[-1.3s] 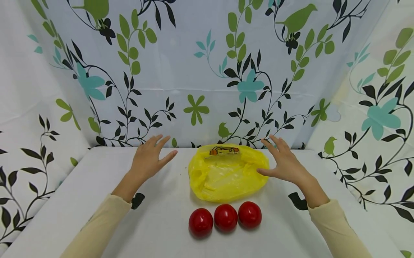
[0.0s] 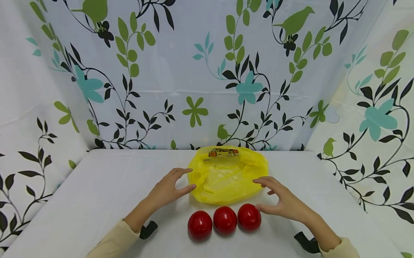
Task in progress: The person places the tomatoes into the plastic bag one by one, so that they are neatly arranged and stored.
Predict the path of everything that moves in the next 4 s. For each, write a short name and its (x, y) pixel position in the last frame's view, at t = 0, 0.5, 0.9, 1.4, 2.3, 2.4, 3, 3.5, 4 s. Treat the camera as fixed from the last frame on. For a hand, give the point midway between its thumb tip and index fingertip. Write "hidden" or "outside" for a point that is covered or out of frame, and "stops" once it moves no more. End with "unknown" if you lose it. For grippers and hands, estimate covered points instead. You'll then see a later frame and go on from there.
red tomato: (249, 217) (249, 217) (249, 217) (248, 216) (251, 216) (251, 215) (253, 207) (244, 196) (237, 185)
left hand: (191, 177) (193, 179) (191, 182) (191, 183) stops
right hand: (250, 192) (245, 203) (240, 212) (240, 213) (242, 212) (243, 211) (245, 203) (237, 194) (231, 183)

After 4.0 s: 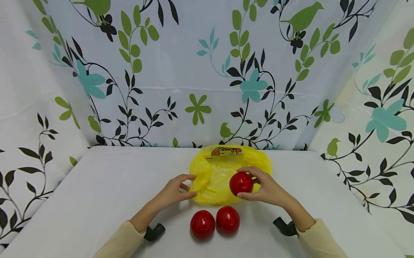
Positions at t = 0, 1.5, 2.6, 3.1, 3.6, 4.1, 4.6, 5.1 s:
red tomato: (241, 185) (224, 164) (215, 160) (212, 164) stops
right hand: (234, 183) (217, 162) (208, 158) (205, 162) (205, 163) (205, 163) (208, 162) (212, 160)

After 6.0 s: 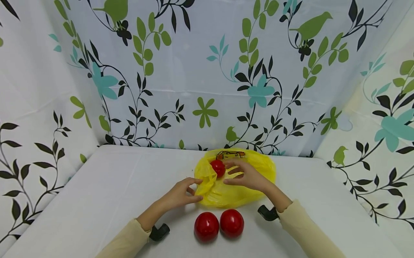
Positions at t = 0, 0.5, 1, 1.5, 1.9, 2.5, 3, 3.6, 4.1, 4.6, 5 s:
red tomato: (232, 223) (232, 223) (232, 223) (232, 223) (232, 223) (232, 223) (232, 222) (233, 216) (234, 211) (241, 194) (242, 180)
right hand: (220, 171) (222, 184) (226, 200) (227, 211) (226, 216) stops

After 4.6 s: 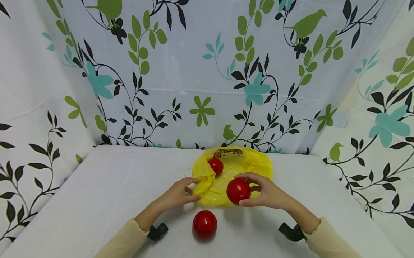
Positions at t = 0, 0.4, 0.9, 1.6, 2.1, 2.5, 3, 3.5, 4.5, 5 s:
red tomato: (239, 191) (240, 178) (238, 167) (234, 159) (230, 157) (230, 158) (230, 162) stops
right hand: (234, 189) (235, 176) (234, 164) (230, 156) (227, 154) (227, 155) (226, 158) (225, 159) (228, 159) (230, 161)

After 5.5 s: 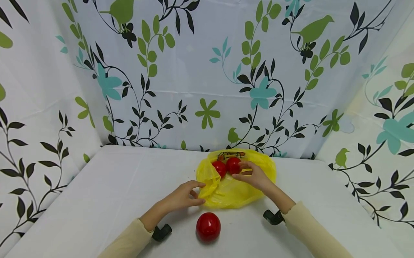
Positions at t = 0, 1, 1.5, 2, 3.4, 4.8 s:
red tomato: (208, 226) (208, 226) (208, 226) (208, 226) (210, 227) (235, 187)
right hand: (233, 169) (225, 191) (215, 206) (206, 222) (205, 224) (231, 185)

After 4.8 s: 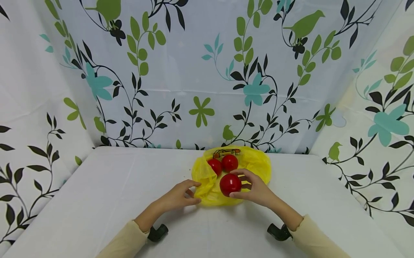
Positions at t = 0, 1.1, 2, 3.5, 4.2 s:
red tomato: (230, 185) (244, 169) (247, 167) hidden (246, 170)
right hand: (227, 183) (241, 165) (244, 163) unknown

